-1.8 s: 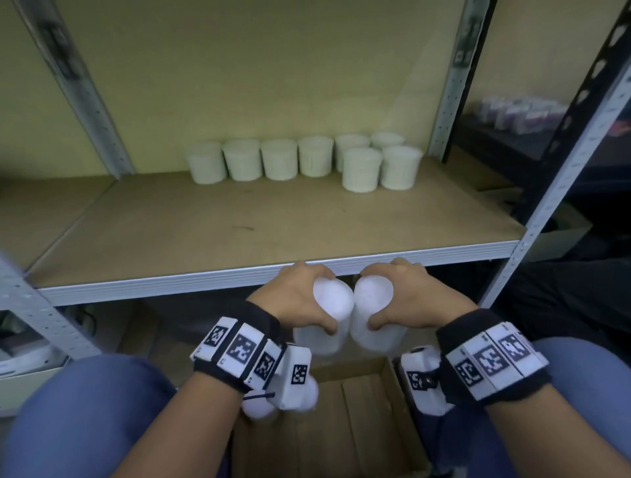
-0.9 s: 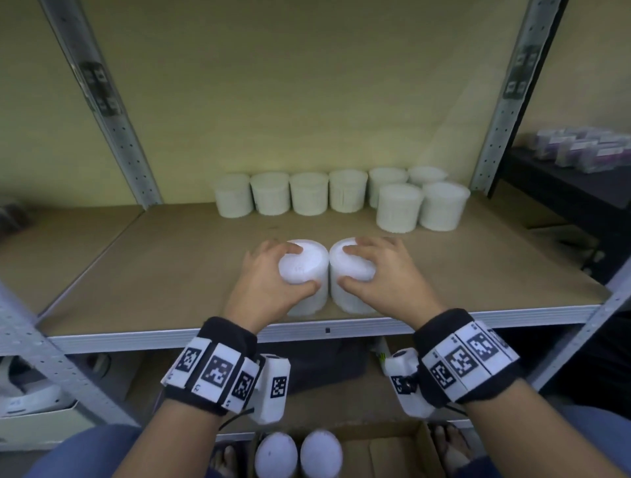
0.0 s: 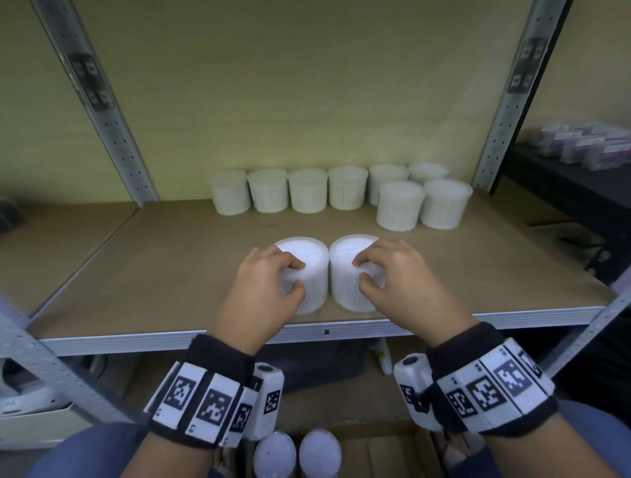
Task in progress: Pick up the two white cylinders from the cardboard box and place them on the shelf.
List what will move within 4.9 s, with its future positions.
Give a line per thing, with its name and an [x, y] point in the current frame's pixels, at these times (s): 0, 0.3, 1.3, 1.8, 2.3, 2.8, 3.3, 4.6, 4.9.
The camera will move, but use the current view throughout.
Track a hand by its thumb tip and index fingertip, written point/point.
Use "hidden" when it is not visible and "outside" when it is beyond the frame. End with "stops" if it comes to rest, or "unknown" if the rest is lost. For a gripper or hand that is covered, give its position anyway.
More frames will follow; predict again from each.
left hand: [300, 278]/[303, 264] [301, 267]/[305, 253] [310, 205]/[310, 198] [311, 203]/[311, 196] [314, 227]/[310, 203] [303, 331]/[301, 322] [296, 442]/[292, 432] outside/[286, 440] [288, 474]/[293, 420]
right hand: [363, 271]/[352, 259] [357, 263]/[350, 251] [352, 201]/[346, 198] [352, 197]/[346, 194] [334, 235]/[337, 216] [326, 336]/[327, 329] [336, 415]/[333, 407] outside/[308, 446] [327, 471]/[310, 416]

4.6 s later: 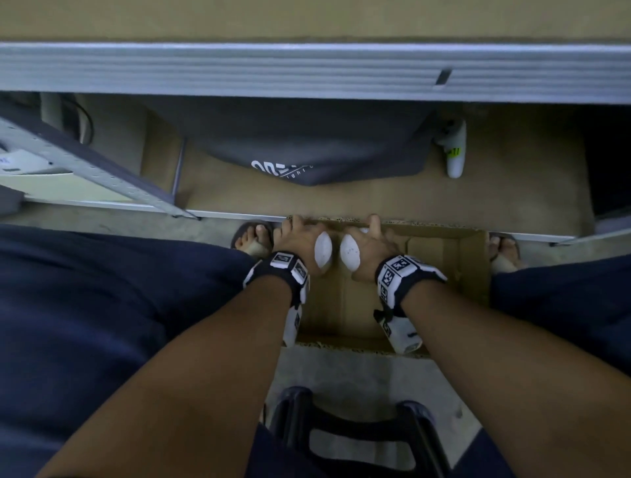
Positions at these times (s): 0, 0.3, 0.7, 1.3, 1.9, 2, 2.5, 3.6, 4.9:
left hand: [323, 267]/[322, 232] [327, 267]/[334, 216] [345, 260]/[364, 179] [416, 36]/outside outside outside outside outside outside
right hand: [356, 278]/[346, 240] [370, 269]/[355, 215] [405, 278]/[381, 199] [580, 137]/outside outside outside outside outside outside

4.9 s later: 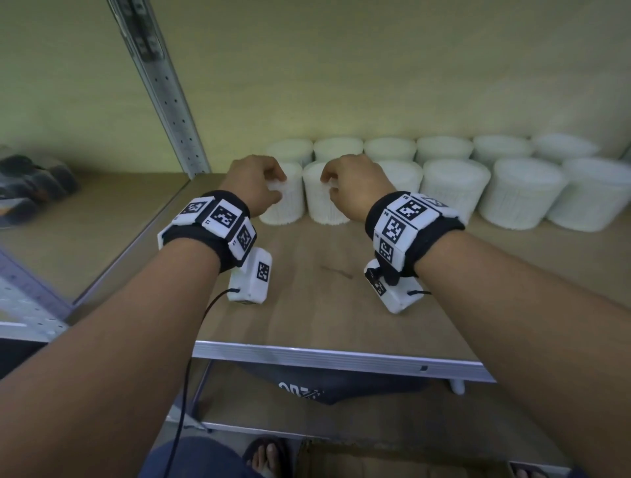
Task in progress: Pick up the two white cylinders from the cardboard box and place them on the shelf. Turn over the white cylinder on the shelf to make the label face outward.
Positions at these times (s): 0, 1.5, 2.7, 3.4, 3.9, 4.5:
left hand: [278, 190]/[281, 176] [561, 175]/[532, 158] stops
right hand: [338, 182]/[323, 170] [584, 170]/[588, 157] [590, 155]/[595, 147] [601, 174]/[571, 164] [582, 165]/[599, 160] [599, 167]/[579, 160]

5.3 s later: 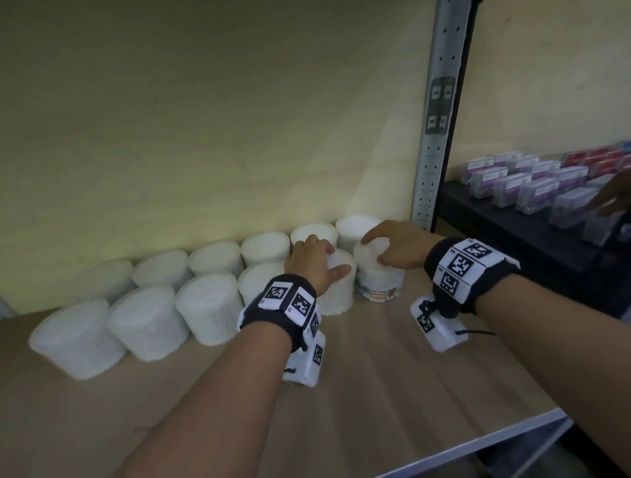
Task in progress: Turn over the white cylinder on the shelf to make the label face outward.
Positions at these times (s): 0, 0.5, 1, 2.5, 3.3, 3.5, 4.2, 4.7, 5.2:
left hand: [348, 265]/[332, 251] [349, 266]/[333, 251] [349, 266]/[334, 250] [330, 266]/[340, 246] [342, 264]/[332, 245] [343, 266]/[333, 248] [378, 321]/[361, 296] [404, 373]/[379, 343] [368, 359]/[353, 322]
right hand: [381, 255]/[363, 242] [367, 256]/[376, 239] [375, 259]/[370, 239] [375, 258]/[372, 237] [375, 259]/[372, 238] [375, 260]/[372, 238] [412, 315]/[406, 284] [444, 362]/[431, 319] [437, 347]/[428, 304]

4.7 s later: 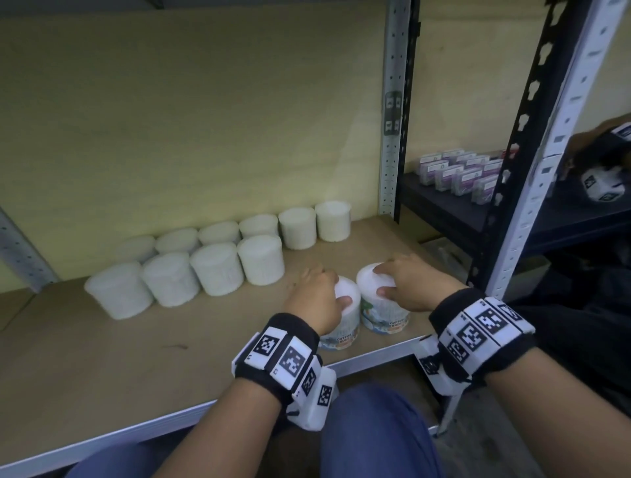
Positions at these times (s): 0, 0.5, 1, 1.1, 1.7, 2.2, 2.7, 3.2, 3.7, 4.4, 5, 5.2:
left hand: [349, 294]/[336, 279] [324, 282]/[317, 263] [225, 265]/[220, 251] [215, 260]/[211, 246] [224, 254]/[217, 245] stops
right hand: [375, 287]/[373, 264] [369, 275]/[369, 252] [259, 246]/[264, 239] [243, 242]/[250, 235] [241, 248]/[259, 235] [252, 251]/[252, 236] [244, 251]/[258, 231] [257, 253]/[251, 236] [245, 244]/[255, 230] [262, 246]/[249, 236] [253, 254]/[255, 235] [263, 250]/[253, 238]

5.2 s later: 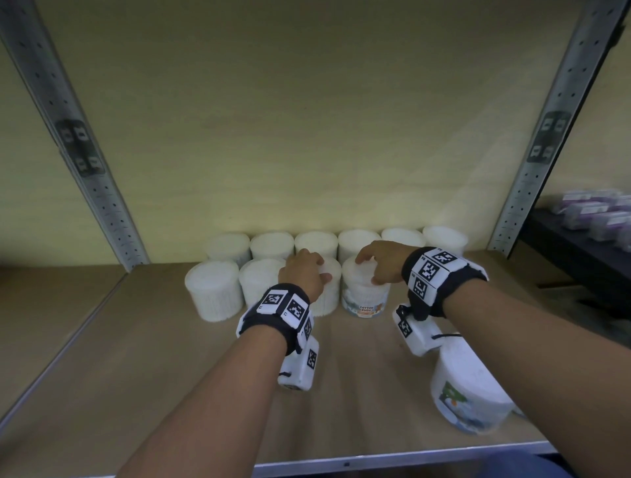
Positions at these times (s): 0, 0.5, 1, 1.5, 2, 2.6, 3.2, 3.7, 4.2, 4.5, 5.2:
left hand: [328, 271]/[320, 260] [329, 271]/[321, 260] [327, 276]/[322, 261] [303, 273]/[332, 266] [331, 275]/[318, 256] [329, 266]/[316, 252] [310, 269]/[329, 257] [334, 270]/[317, 256] [320, 275]/[330, 256] [321, 276]/[330, 256] [324, 321]/[330, 292]
right hand: [376, 277]/[360, 259] [360, 277]/[365, 257] [360, 279]/[363, 258] [356, 275]/[366, 258] [360, 278]/[362, 257] [355, 273]/[364, 256] [357, 276]/[362, 257] [356, 275]/[363, 256] [352, 270]/[363, 253] [360, 278]/[361, 258] [367, 320]/[372, 293]

